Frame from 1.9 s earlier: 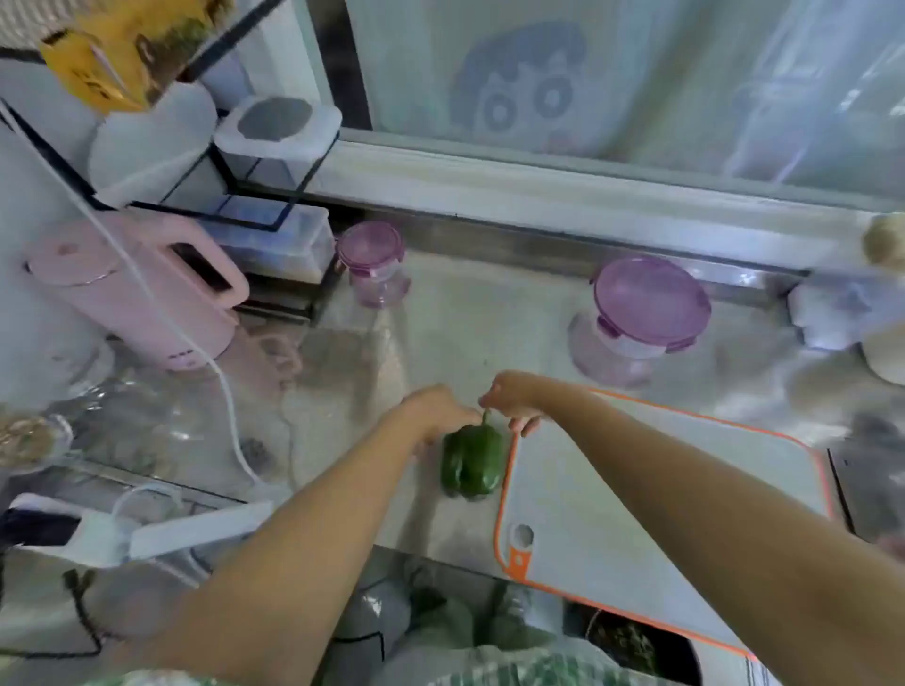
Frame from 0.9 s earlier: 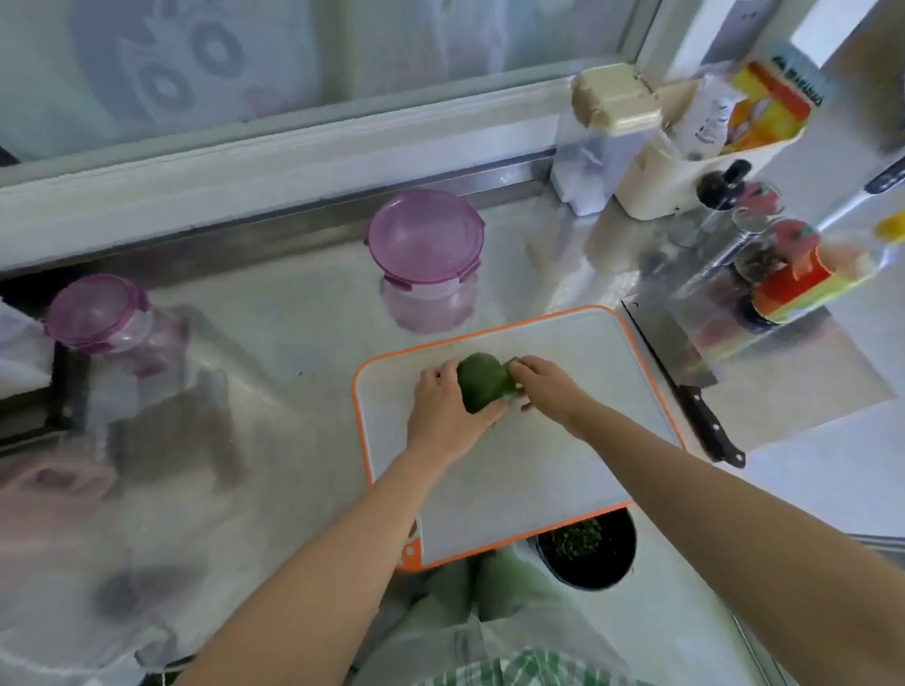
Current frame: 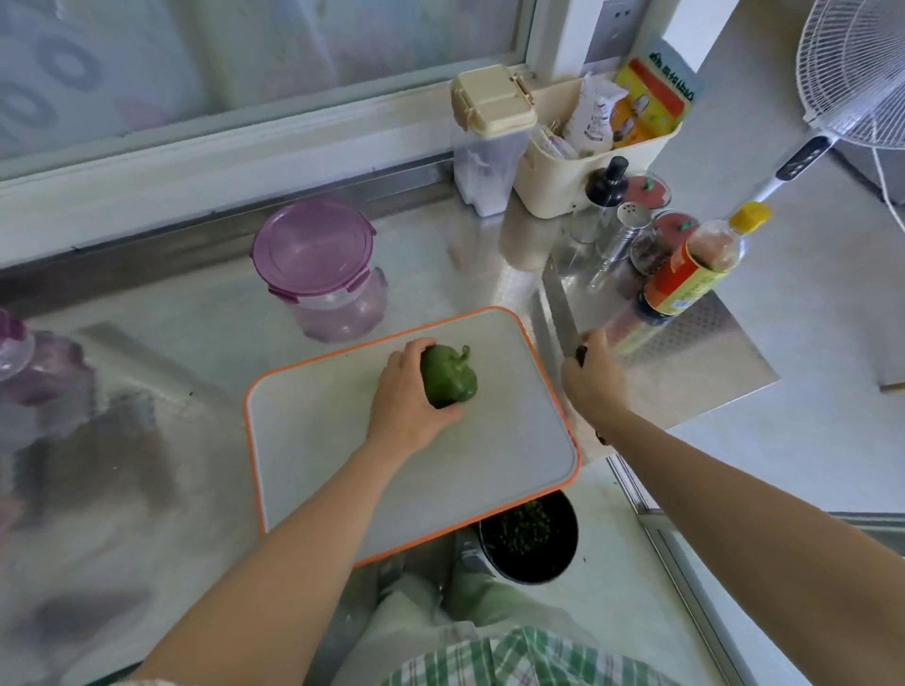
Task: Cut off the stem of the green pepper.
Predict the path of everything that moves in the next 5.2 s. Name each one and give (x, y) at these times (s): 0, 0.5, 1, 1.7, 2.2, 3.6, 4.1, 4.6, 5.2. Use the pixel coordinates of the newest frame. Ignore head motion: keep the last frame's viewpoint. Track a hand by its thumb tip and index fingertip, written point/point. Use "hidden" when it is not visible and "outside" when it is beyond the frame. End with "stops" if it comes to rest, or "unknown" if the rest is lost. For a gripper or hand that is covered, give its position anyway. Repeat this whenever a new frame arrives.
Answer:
green bell pepper: (447, 376) (419, 387) (417, 386) (379, 394) stops
cleaver with black handle: (568, 332) (499, 354) (477, 376) (468, 375) (469, 368) (477, 365) (462, 356) (453, 354) (465, 361)
left hand: (462, 407)/(434, 346) (437, 415)/(397, 367) (444, 417)/(389, 359) (397, 419)/(356, 372) (405, 410)/(355, 368) (401, 413)/(354, 368) (397, 418)/(357, 367) (393, 418)/(362, 365) (392, 417)/(367, 365)
right hand: (570, 360)/(577, 349) (517, 359)/(527, 381) (496, 381)/(511, 396) (474, 367)/(472, 362) (473, 361)/(474, 352) (467, 359)/(469, 333) (455, 348)/(449, 320) (445, 346)/(434, 317) (453, 360)/(451, 338)

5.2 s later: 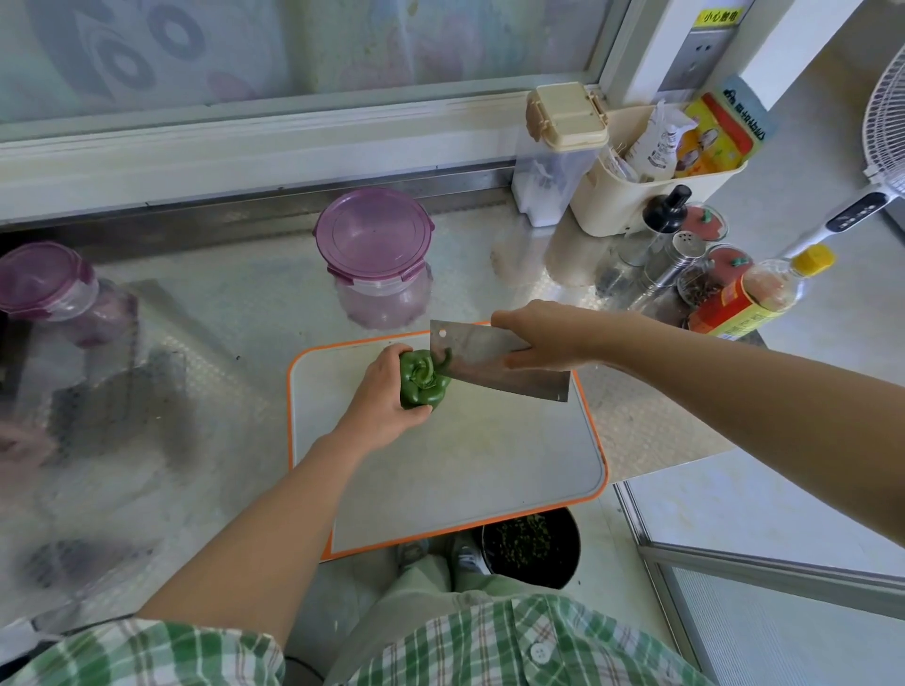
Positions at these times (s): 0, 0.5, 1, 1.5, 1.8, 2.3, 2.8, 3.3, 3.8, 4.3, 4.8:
green bell pepper: (421, 378) (421, 379) (428, 380) (426, 380) (426, 382) (426, 382) (434, 386) (431, 379) (432, 381) (440, 390) (438, 380)
cleaver with black handle: (523, 361) (521, 360) (528, 387) (522, 397) (523, 384) (517, 397) (542, 374) (546, 381) (539, 388) (543, 411) (546, 388)
left hand: (430, 407)/(412, 353) (427, 406)/(412, 354) (438, 406)/(413, 354) (437, 406)/(411, 354) (438, 407)/(411, 353) (438, 410)/(408, 359) (446, 414)/(422, 359) (452, 404)/(416, 358) (454, 411)/(413, 368) (459, 421)/(419, 374) (451, 408)/(418, 335)
right hand: (504, 359)/(502, 338) (498, 357)/(501, 335) (502, 386)/(512, 367) (496, 391)/(512, 378) (499, 378)/(514, 363) (495, 388)/(510, 375) (517, 368)/(532, 353) (521, 375)/(539, 359) (512, 381)/(532, 370) (516, 404)/(534, 397) (520, 379)/(539, 372)

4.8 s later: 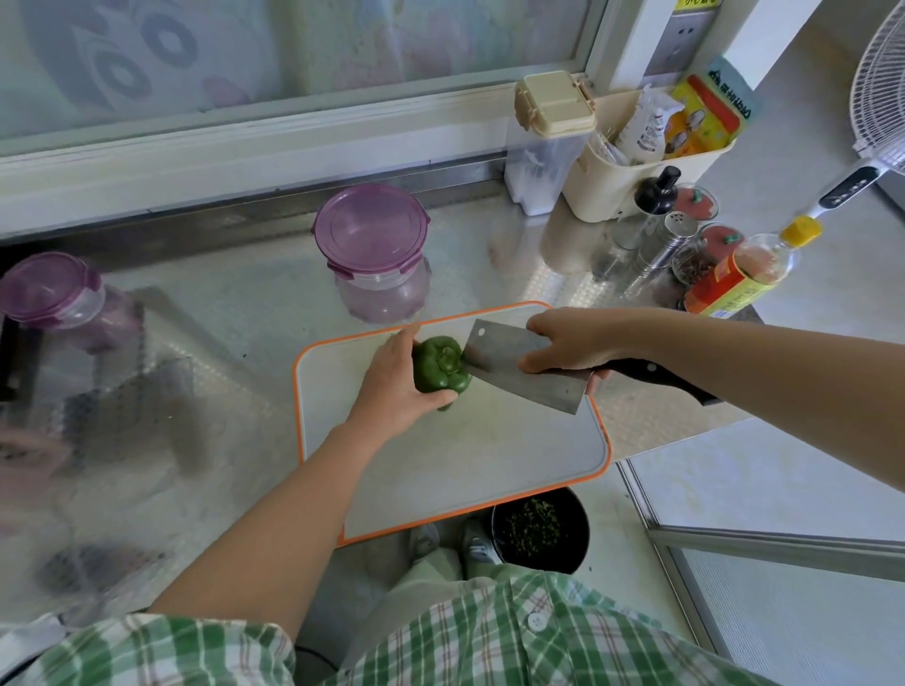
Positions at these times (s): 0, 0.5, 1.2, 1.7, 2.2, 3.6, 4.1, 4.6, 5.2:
green bell pepper: (440, 366) (438, 374) (440, 375) (441, 372) (453, 379) stops
cleaver with black handle: (546, 368) (547, 355) (540, 377) (536, 374) (547, 377) (549, 380) (549, 381) (553, 383) (546, 391)
left hand: (455, 393)/(419, 324) (446, 394)/(421, 346) (460, 399)/(422, 362) (462, 396)/(421, 362) (469, 404)/(435, 348) (471, 407)/(437, 361) (469, 402)/(437, 357) (468, 403)/(444, 351) (467, 397)/(436, 351)
right hand: (520, 359)/(538, 352) (524, 351)/(542, 341) (514, 367)/(535, 359) (513, 366)/(534, 358) (523, 369)/(545, 359) (525, 367)/(545, 364) (526, 374)/(546, 367) (526, 377)/(547, 368) (519, 382)/(538, 379)

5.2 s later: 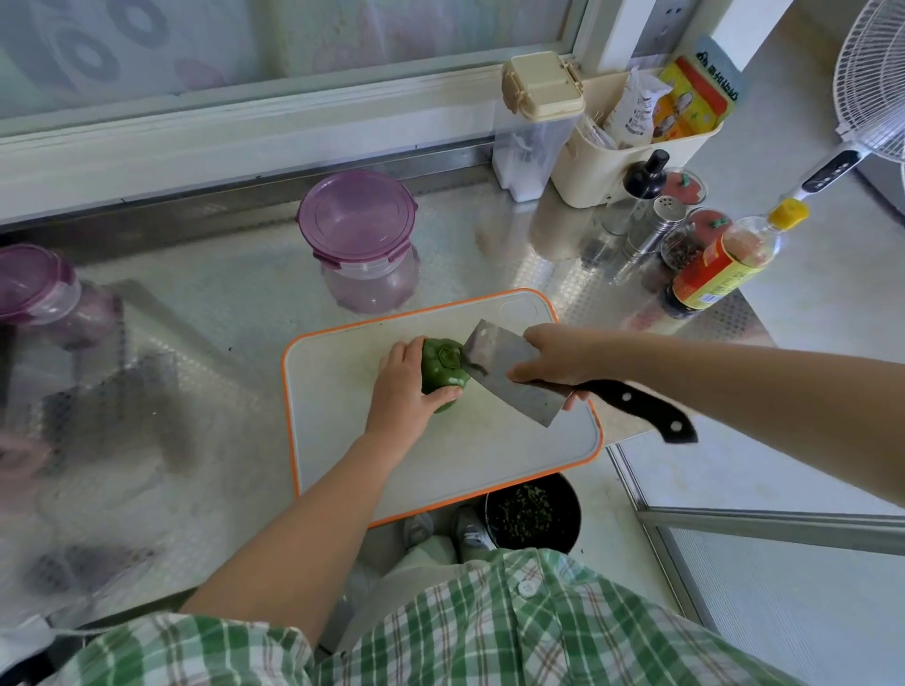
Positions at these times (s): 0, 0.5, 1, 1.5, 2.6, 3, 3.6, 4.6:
cleaver with black handle: (539, 378) (540, 367) (537, 378) (538, 355) (530, 356) (521, 360) (526, 363) (545, 347)
left hand: (460, 385)/(427, 340) (448, 393)/(430, 346) (462, 392)/(425, 355) (445, 386)/(415, 319) (455, 393)/(428, 341) stops
right hand: (511, 369)/(531, 366) (515, 359)/(535, 355) (512, 371)/(529, 364) (515, 349)/(532, 337) (514, 347)/(526, 353) (506, 353)/(520, 358) (502, 358)/(520, 358) (522, 336)/(539, 337)

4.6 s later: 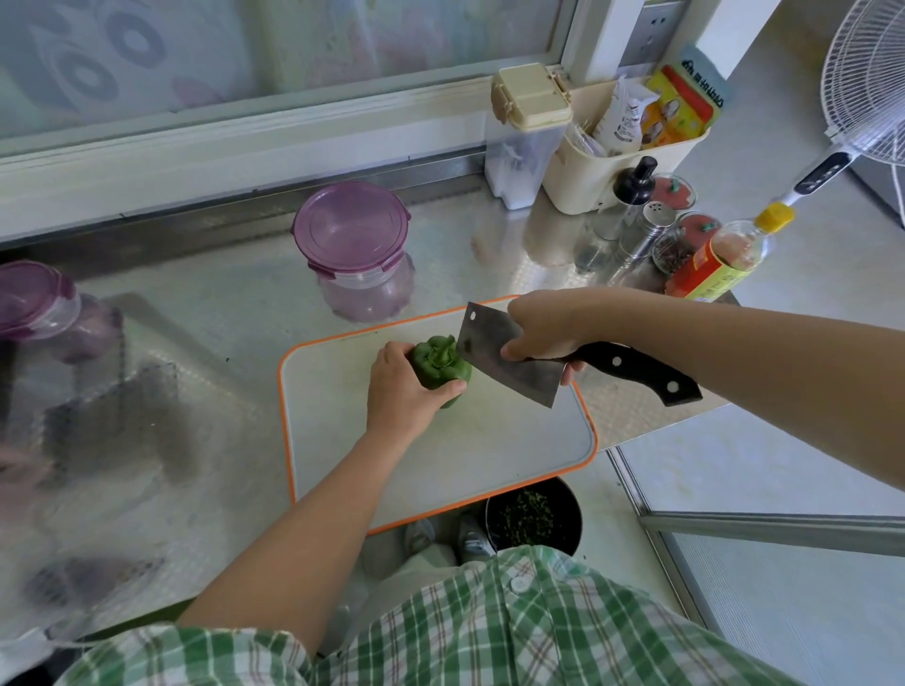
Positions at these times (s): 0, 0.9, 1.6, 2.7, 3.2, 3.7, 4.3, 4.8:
left hand: (462, 380)/(415, 352) (463, 379)/(420, 354) (464, 380)/(427, 354) (464, 377)/(436, 348) stops
right hand: (512, 343)/(528, 343) (507, 348)/(512, 335) (514, 341)/(520, 333) (516, 357)/(530, 350) (510, 352)/(525, 346) (505, 355)/(523, 350) (507, 355)/(532, 362) (511, 361)/(537, 371)

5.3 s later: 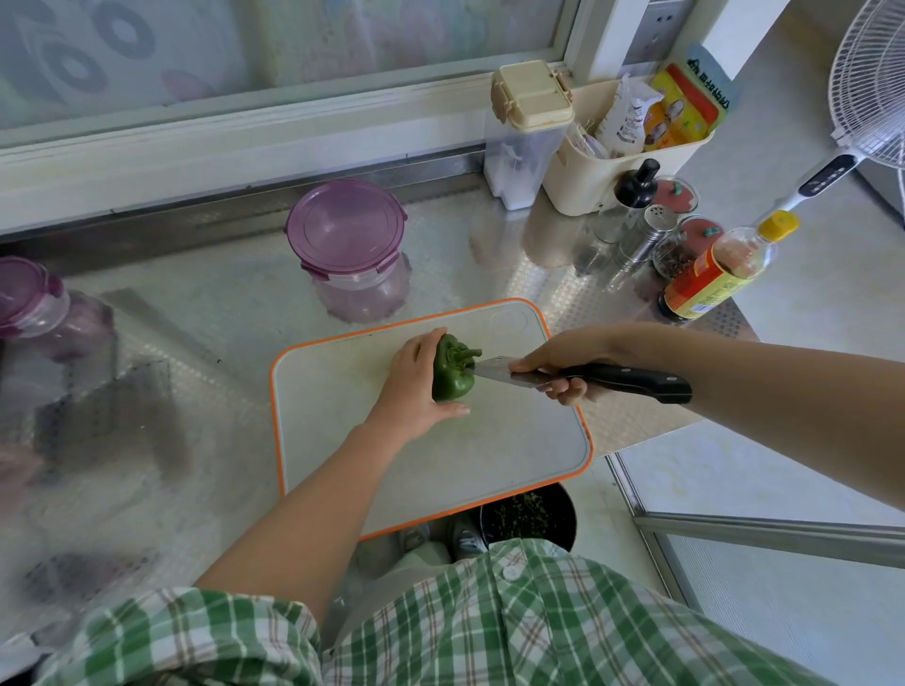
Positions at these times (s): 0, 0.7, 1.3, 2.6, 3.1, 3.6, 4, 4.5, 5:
green bell pepper: (451, 368) (413, 381) (415, 376) (398, 379) (388, 375) (373, 372) stops
cleaver with black handle: (542, 375) (504, 354) (492, 370) (449, 360) (458, 350) (458, 360) (454, 357) (455, 367) (454, 370)
left hand: (466, 407)/(440, 334) (421, 382)/(388, 357) (437, 402)/(394, 363) (413, 371)/(381, 370) (400, 373)/(376, 359) (379, 367)/(361, 349) (394, 383)/(355, 350) (400, 382)/(364, 343) (392, 386)/(367, 344)
right hand: (512, 369)/(533, 383) (496, 345)/(490, 321) (487, 358)/(478, 333) (484, 359)/(451, 342) (460, 346)/(454, 325) (462, 348)/(453, 328) (466, 353)/(454, 333) (449, 357)/(429, 340) (434, 359)/(427, 345)

